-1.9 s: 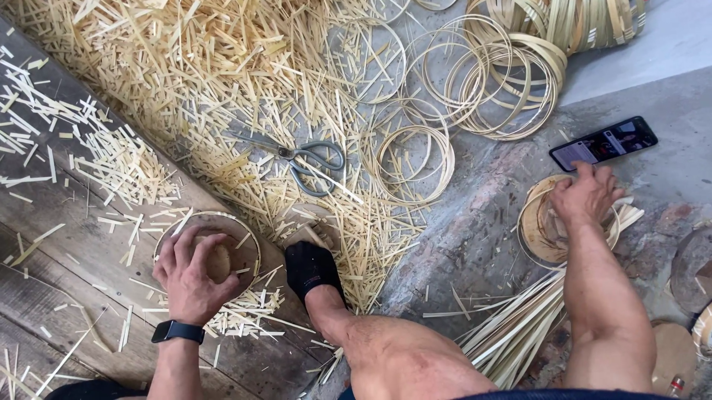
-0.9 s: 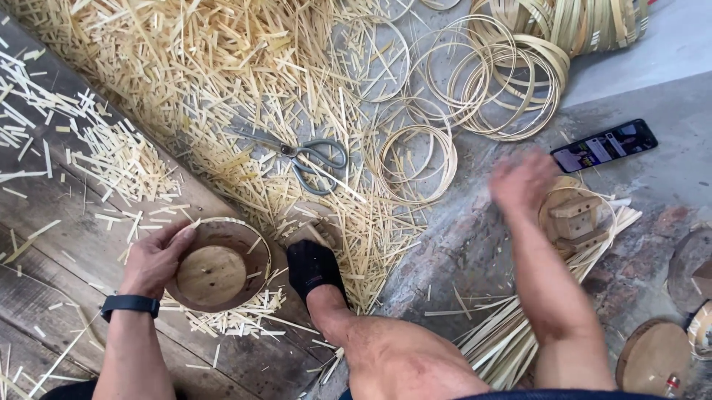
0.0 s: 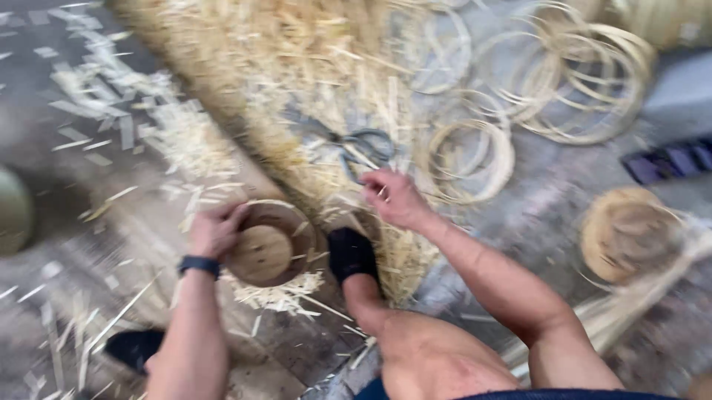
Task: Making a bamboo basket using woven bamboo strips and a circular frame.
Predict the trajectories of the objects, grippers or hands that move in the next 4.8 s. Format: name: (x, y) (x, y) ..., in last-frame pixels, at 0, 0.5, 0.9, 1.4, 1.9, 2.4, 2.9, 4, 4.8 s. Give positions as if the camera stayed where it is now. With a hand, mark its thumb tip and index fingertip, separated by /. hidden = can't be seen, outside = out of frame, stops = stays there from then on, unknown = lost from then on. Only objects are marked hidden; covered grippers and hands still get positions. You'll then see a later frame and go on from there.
round wooden mold: (267, 246) (267, 241) (272, 238) (260, 232) (263, 229) (255, 224) (275, 239) hidden hidden
shallow round bamboo basket: (269, 244) (236, 247) (225, 260) (198, 273) (216, 263) (86, 324) (130, 371) outside outside
tall stack of bamboo baskets: (11, 211) (11, 211) (11, 211) (11, 211) (11, 211) (11, 211) (11, 211) (11, 211) outside
left hand: (245, 208)/(242, 203) (249, 200)/(248, 195) (230, 244)/(227, 244) (224, 256)/(241, 249) (259, 262)/(265, 261) (243, 257)/(221, 236) (216, 239)/(224, 226) (45, 167)/(16, 145) outside
right hand: (370, 190)/(367, 178) (294, 214)/(300, 211) (304, 218)/(311, 210) (302, 231)/(302, 233) (303, 231)/(308, 240) (257, 251)/(275, 187) (286, 251)/(296, 210) unknown

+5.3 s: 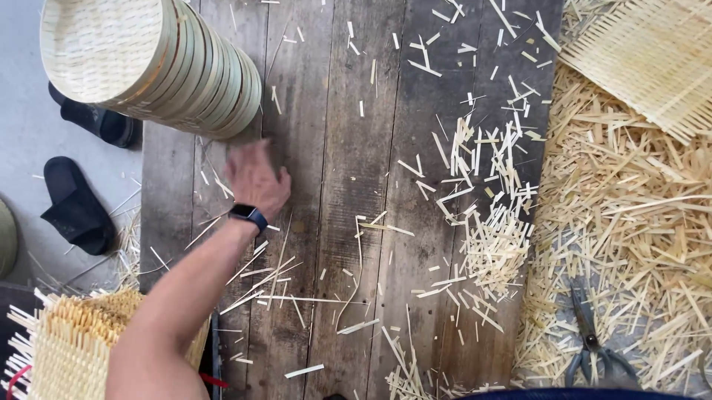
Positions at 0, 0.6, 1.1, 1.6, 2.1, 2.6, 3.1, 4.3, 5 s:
round wooden mold: hidden (384, 213) (410, 243) (417, 242) (431, 303) (450, 289) (435, 286) hidden hidden
tall stack of bamboo baskets: (150, 64) (127, 75) (176, 41) (201, 48) stops
woven bamboo mat: (649, 61) (649, 61) (649, 61) (649, 61) (649, 61) outside hidden (449, 377) (449, 392)
left hand: (279, 170)/(259, 133) (236, 124)/(159, 133) (246, 93)/(177, 105) (374, 179)/(358, 159) (375, 174)/(358, 152) (389, 147)/(374, 125) (402, 255)/(394, 242) (393, 364)/(384, 343) outside

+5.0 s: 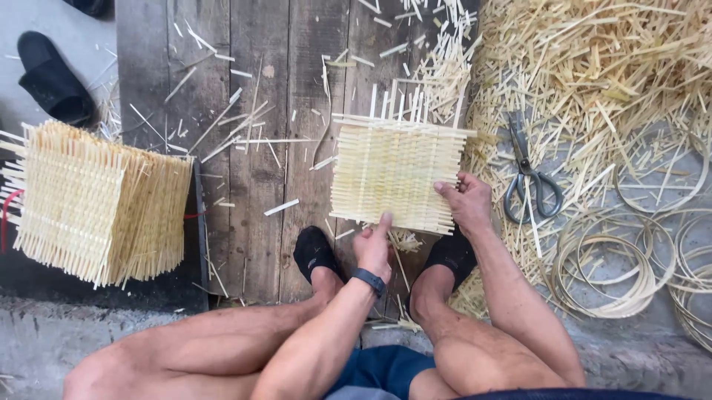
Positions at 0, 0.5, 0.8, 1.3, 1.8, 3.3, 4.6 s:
thin bamboo ring: hidden hidden hidden (635, 281) (523, 220) (432, 181) (405, 161)
left hand: (387, 214)/(373, 222) (380, 215)/(378, 218) (376, 217)/(376, 218) (436, 240)/(434, 252) (426, 142)/(454, 128) (381, 129)/(378, 153) (361, 152)/(341, 138)
right hand: (436, 184)/(442, 175) (434, 183)/(441, 174) (478, 188)/(487, 180) (615, 271)/(615, 273) (604, 215)/(624, 188) (515, 150)/(494, 166) (451, 163)/(469, 156)

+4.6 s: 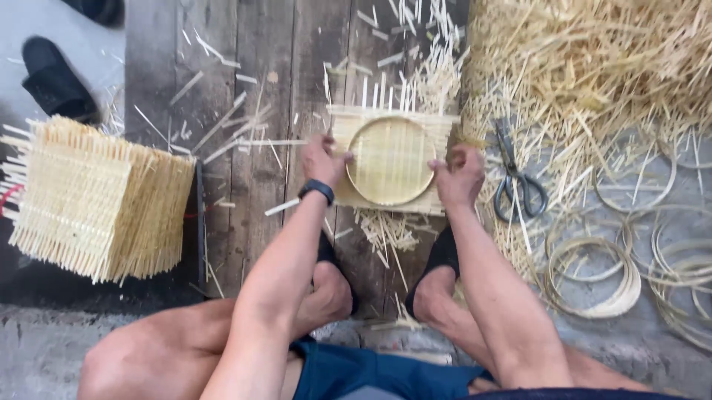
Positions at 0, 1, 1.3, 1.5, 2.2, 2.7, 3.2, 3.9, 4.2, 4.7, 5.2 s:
round wooden mold: hidden hidden hidden hidden hidden hidden hidden hidden (403, 148) (400, 175) (394, 185)
metal scissors: (512, 170) (512, 170) (512, 170) (512, 170) (512, 170) (512, 170) (512, 170) (512, 170) (512, 170) (495, 179) (498, 208)
woven bamboo mat: (392, 160) (392, 160) (392, 160) (392, 160) (397, 175) (397, 179) (392, 149) (385, 159) (417, 139) (410, 177) (401, 183)
thin bamboo ring: (392, 161) (390, 157) (388, 167) (389, 177) (398, 181) (398, 185) (392, 158) (383, 163) hidden hidden hidden
left hand: (351, 153)/(332, 140) (346, 157)/(343, 150) (346, 162)/(343, 155) (346, 162)/(343, 155) (390, 128)/(394, 124) (387, 126)/(392, 125) (386, 120)/(387, 119) (378, 127)/(374, 119) (394, 156)/(399, 129) (410, 202)/(408, 154) (411, 211)/(423, 172)
right hand: (433, 161)/(449, 155) (432, 162)/(439, 159) (431, 168)/(437, 164) (430, 170)/(434, 168) (383, 212)/(383, 218) (385, 217)/(384, 224) (399, 152)/(403, 150) (467, 99)/(462, 100) (573, 175)/(575, 180) (494, 214)/(513, 200) (483, 227)/(506, 227)

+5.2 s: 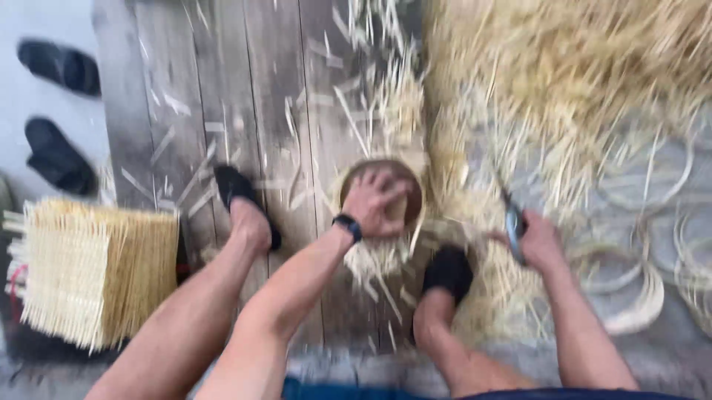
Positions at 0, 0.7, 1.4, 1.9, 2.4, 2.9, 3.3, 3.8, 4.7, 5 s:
round wooden mold: (383, 198) (390, 183) (397, 193) (391, 193) (386, 195) (395, 186) (399, 185) (398, 195) (399, 189) (394, 190)
metal scissors: (508, 206) (460, 174) (453, 173) (474, 191) (444, 205) (467, 205) (467, 185) (462, 185) (460, 175) (465, 181)
woven bamboo mat: (383, 198) (388, 186) (396, 194) (389, 193) (385, 196) (392, 187) (396, 187) (396, 195) (398, 187) (394, 188)
left hand: (405, 222)/(412, 181) (399, 215)/(400, 162) (400, 219)/(417, 172) (401, 213)/(393, 162) (404, 218)/(409, 174) (418, 201)/(377, 158) (417, 208)/(389, 158) (411, 217)/(400, 160) (420, 211)/(396, 159) (406, 220)/(408, 164)
right hand: (493, 228)/(521, 226) (475, 190)/(488, 186) (467, 189)/(487, 177) (475, 212)/(496, 203) (438, 216)/(457, 235) (466, 225)/(498, 215) (481, 205)/(495, 199) (478, 194)/(492, 185) (480, 197)/(489, 182) (491, 189)/(496, 188)

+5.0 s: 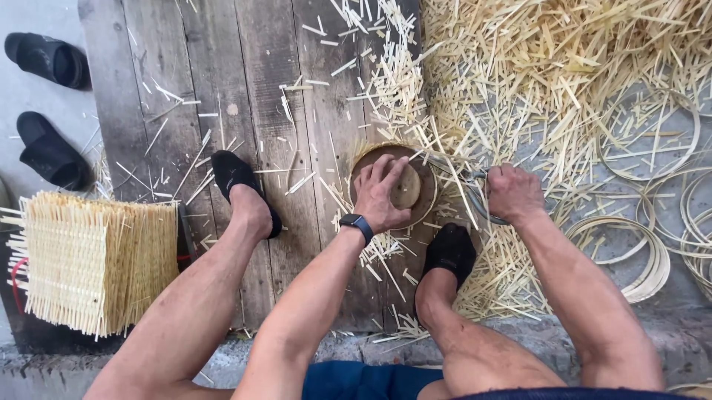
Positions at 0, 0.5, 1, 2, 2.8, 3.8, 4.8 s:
round wooden mold: (394, 187) (390, 189) (396, 191) (398, 197) (398, 199) (404, 184) (488, 207)
metal scissors: (465, 176) (461, 176) (458, 174) (525, 149) stops
woven bamboo mat: (394, 184) (390, 186) (396, 190) (399, 196) (399, 197) (405, 185) (368, 196)
thin bamboo ring: hidden hidden hidden (399, 196) (399, 197) (405, 185) (368, 196)
left hand: (407, 217)/(407, 160) (415, 216)/(397, 159) (413, 219)/(417, 172) (399, 163)/(387, 143) (356, 170)/(351, 170) (377, 208)/(381, 211) (318, 179)/(336, 186)
right hand: (492, 183)/(497, 182) (491, 191)/(495, 179) (492, 178)/(490, 175) (506, 192)/(539, 172) (542, 156)/(528, 158) (431, 208)/(434, 211) (525, 217)/(498, 184)

